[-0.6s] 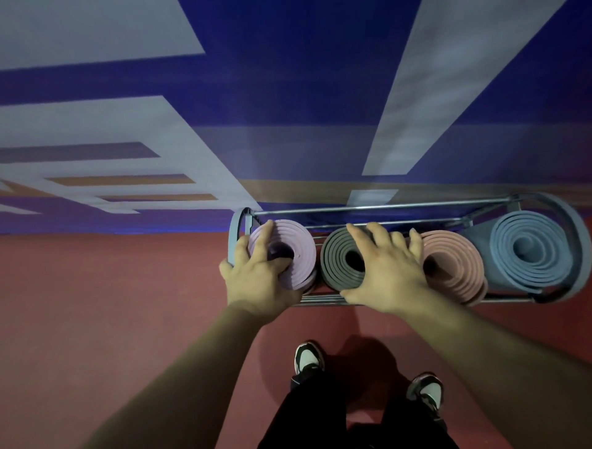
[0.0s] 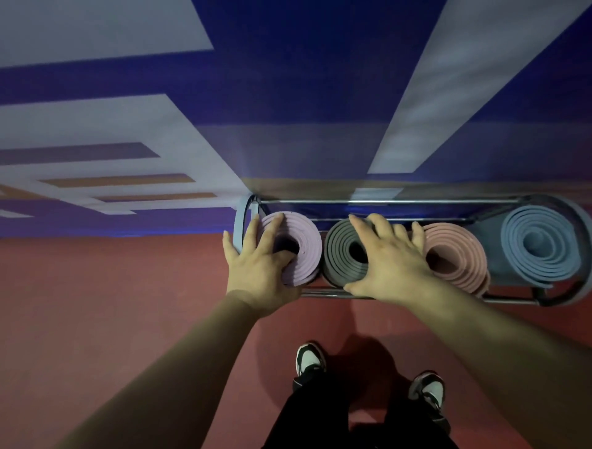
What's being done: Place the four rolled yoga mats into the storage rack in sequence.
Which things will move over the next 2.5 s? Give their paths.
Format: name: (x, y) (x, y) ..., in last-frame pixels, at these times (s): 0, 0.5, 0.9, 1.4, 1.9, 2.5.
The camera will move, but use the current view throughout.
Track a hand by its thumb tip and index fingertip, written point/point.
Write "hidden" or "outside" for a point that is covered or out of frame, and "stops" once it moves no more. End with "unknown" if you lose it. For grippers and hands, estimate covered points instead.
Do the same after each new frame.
light blue rolled yoga mat: (539, 244) (539, 244) (561, 247) (566, 261) (562, 258) (572, 257)
left hand: (297, 293)/(292, 263) (310, 290)/(286, 250) (381, 298)/(365, 244) (449, 313)/(440, 256) (424, 320)/(424, 261) (441, 312)/(426, 254)
right hand: (343, 289)/(354, 212) (349, 288)/(360, 217) (454, 255)/(489, 217) (507, 304)/(525, 246) (496, 311)/(530, 236) (496, 287)/(524, 233)

